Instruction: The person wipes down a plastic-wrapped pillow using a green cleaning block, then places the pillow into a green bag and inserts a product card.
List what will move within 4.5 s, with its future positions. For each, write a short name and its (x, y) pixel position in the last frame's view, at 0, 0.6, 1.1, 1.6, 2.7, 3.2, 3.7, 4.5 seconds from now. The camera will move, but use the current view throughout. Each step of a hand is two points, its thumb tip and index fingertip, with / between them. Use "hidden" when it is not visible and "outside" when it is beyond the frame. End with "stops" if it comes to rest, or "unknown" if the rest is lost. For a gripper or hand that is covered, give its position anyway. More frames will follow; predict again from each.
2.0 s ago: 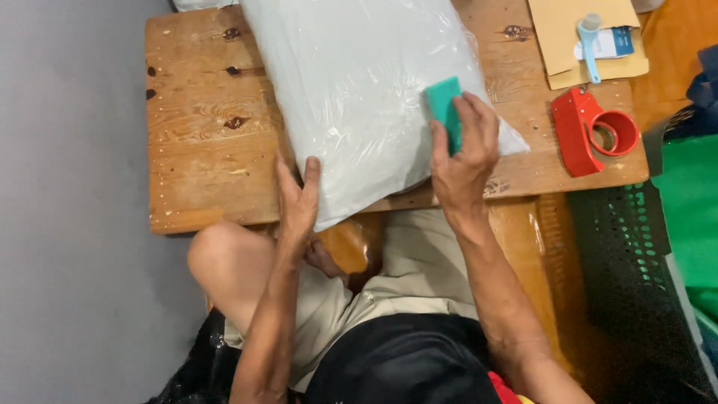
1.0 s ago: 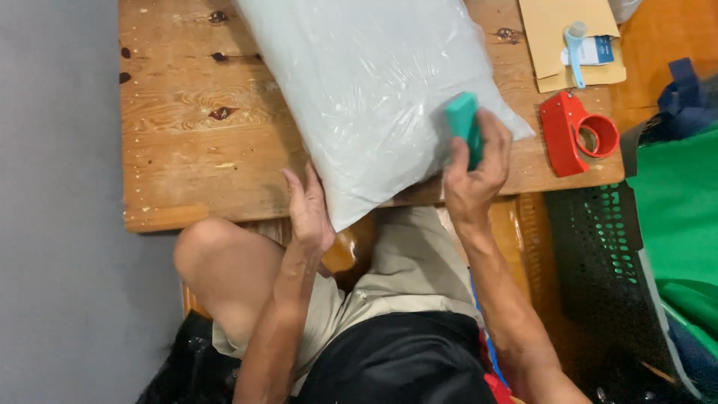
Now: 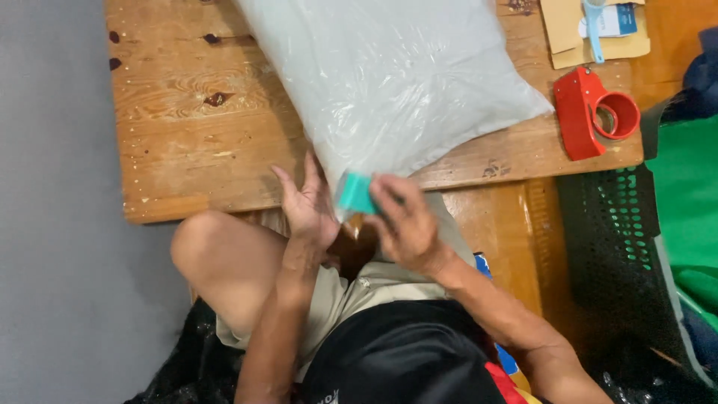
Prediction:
plastic-wrapped white pillow: (379, 62) (371, 51) (370, 44) (369, 58) (397, 63) (399, 61) (393, 79) (348, 48)
teal-green cleaning block: (362, 194) (308, 132) (325, 147) (330, 211) (345, 225) (324, 198) (454, 136) (543, 80)
left hand: (271, 171)/(315, 138) (273, 188)/(326, 154) (293, 181)/(329, 168) (285, 191)/(331, 170) (289, 190)/(345, 162) (276, 191)/(337, 162) (317, 159)/(362, 142) (307, 176)/(310, 173)
right hand: (368, 215)/(374, 185) (322, 159)/(313, 132) (281, 175)/(287, 171) (341, 224)/(338, 218) (349, 236)/(340, 200) (341, 210)/(327, 188) (440, 157)/(465, 135) (530, 86)/(570, 63)

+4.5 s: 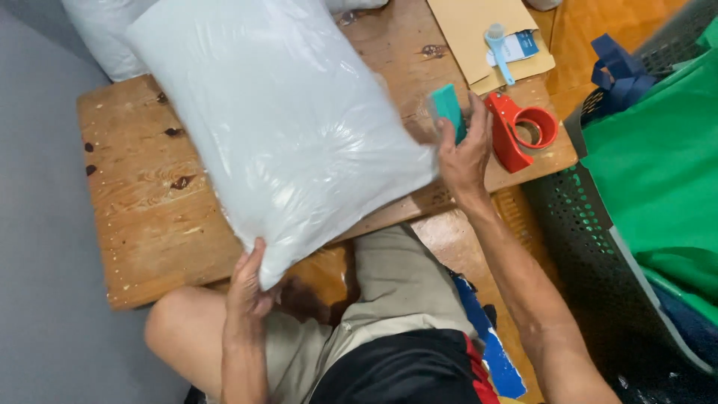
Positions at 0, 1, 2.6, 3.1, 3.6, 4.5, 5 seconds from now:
plastic-wrapped white pillow: (280, 118) (249, 128) (302, 119) stops
teal-green cleaning block: (448, 112) (483, 57) stops
green bag with clear window: (660, 168) (660, 168) (704, 204) (683, 199) outside (483, 189) (314, 197)
left hand: (264, 234)/(270, 230) (132, 244)/(149, 228) unknown

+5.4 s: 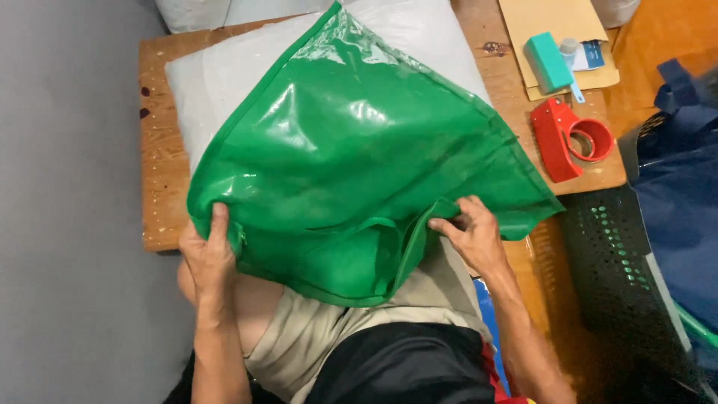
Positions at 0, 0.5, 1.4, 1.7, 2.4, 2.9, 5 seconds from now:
plastic-wrapped white pillow: (286, 67) (286, 67) (286, 67) (286, 67) (286, 67) (286, 67) (315, 136)
green bag with clear window: (353, 168) (315, 118) (319, 119) (323, 114) (299, 54) (288, 12) (259, 16)
left hand: (217, 197)/(222, 218) (92, 146)/(98, 149) (285, 209)/(276, 195) (287, 210)/(275, 191) (223, 64)/(223, 68) (246, 26)/outside (167, 9)/outside
right hand: (431, 226)/(446, 218) (484, 179)/(491, 190) (395, 196)/(409, 134) (340, 215)/(340, 177) (417, 19)/outside (318, 121)/(310, 67) (330, 123)/(334, 93)

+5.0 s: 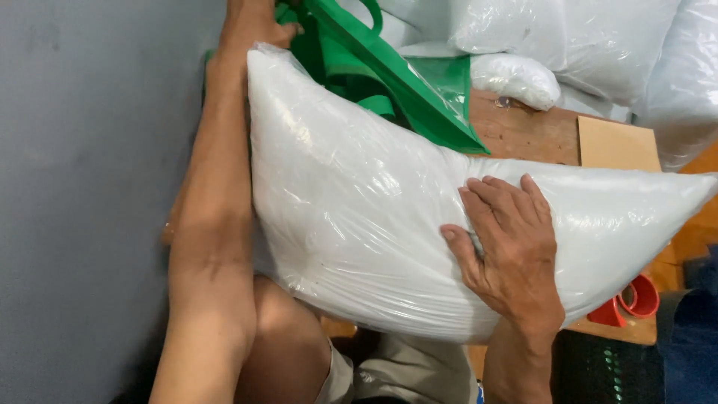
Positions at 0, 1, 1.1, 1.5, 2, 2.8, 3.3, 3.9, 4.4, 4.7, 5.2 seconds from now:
plastic-wrapped white pillow: (426, 230) (412, 210) (417, 216) (417, 217) (425, 207) (428, 212) (425, 210) (423, 207) (400, 207) stops
green bag with clear window: (376, 73) (360, 69) (348, 72) (326, 69) (334, 66) (367, 78) (364, 85) (373, 88) (383, 90) (399, 99) (403, 99)
left hand: (296, 36)/(302, 11) (327, 58)/(359, 47) (355, 73)/(391, 67) (402, 116)/(423, 104) (404, 126)/(413, 114) (402, 134)/(403, 81) (369, 152)/(348, 88) (361, 148)/(338, 85) (532, 265)/(550, 203) (524, 238)/(513, 183) (512, 216)/(506, 167)
right hand: (445, 223)/(460, 197) (445, 135)/(452, 114) (444, 135)/(456, 96) (459, 115)/(485, 77) (507, 106)/(507, 100) (576, 132)/(561, 119) (590, 106)/(565, 99) (579, 132)/(571, 126) (569, 128)/(572, 136) (582, 150)/(581, 157) (521, 207)/(527, 203)

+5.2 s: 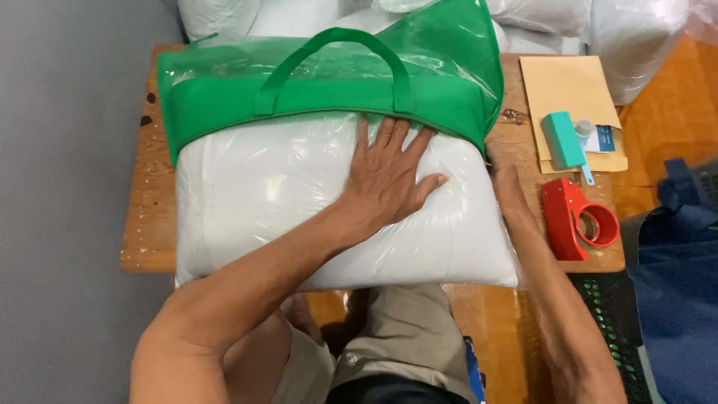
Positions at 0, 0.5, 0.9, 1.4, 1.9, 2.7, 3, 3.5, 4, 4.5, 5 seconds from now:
plastic-wrapped white pillow: (337, 185) (340, 184) (341, 196) (331, 198) (341, 172) (335, 190) (343, 182) (346, 164) (343, 163) (346, 159) (346, 158)
green bag with clear window: (334, 76) (347, 82) (348, 96) (353, 87) (334, 72) (317, 100) (325, 101) (330, 95) (346, 82) (346, 73) (346, 73)
left hand: (445, 176)/(431, 127) (450, 166)/(424, 148) (304, 147)/(286, 108) (180, 137)/(181, 131) (196, 167)/(196, 150) (247, 147)/(234, 131) (458, 154)/(463, 125) (481, 144)/(485, 143) (428, 211)/(442, 149) (448, 237)/(475, 193) (446, 223)/(463, 187)
right hand: (471, 162)/(476, 157) (484, 195)/(492, 174) (298, 298)/(303, 248) (254, 292)/(182, 252) (257, 211)/(222, 165) (391, 221)/(422, 181) (412, 284)/(449, 222) (398, 231)/(403, 200) (505, 179)/(522, 156) (493, 163)/(495, 155) (495, 158)/(489, 152)

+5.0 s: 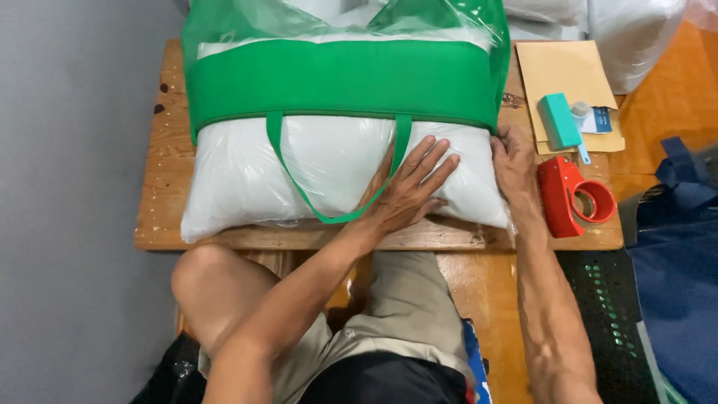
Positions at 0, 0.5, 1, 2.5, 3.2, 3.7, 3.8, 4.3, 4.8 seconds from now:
plastic-wrapped white pillow: (346, 135) (346, 132) (337, 135) (310, 143) (313, 140) (320, 111) (324, 101) (330, 152) (330, 152)
green bag with clear window: (346, 54) (361, 61) (368, 61) (305, 72) (312, 66) (331, 65) (343, 67) (356, 63) (357, 88)
left hand: (443, 196)/(457, 158) (431, 226)/(458, 179) (191, 100)/(193, 95) (254, 130)/(240, 109) (419, 193)/(442, 174) (407, 159)/(417, 147) (411, 165)/(414, 158) (254, 84)/(220, 57) (210, 162)/(212, 152)
right hand: (492, 136)/(486, 131) (492, 183)/(491, 177) (358, 248)/(392, 196) (457, 130)/(463, 117) (480, 114)/(478, 97) (487, 176)/(482, 173) (485, 185)/(478, 174) (472, 178)/(482, 150) (505, 191)/(506, 170)

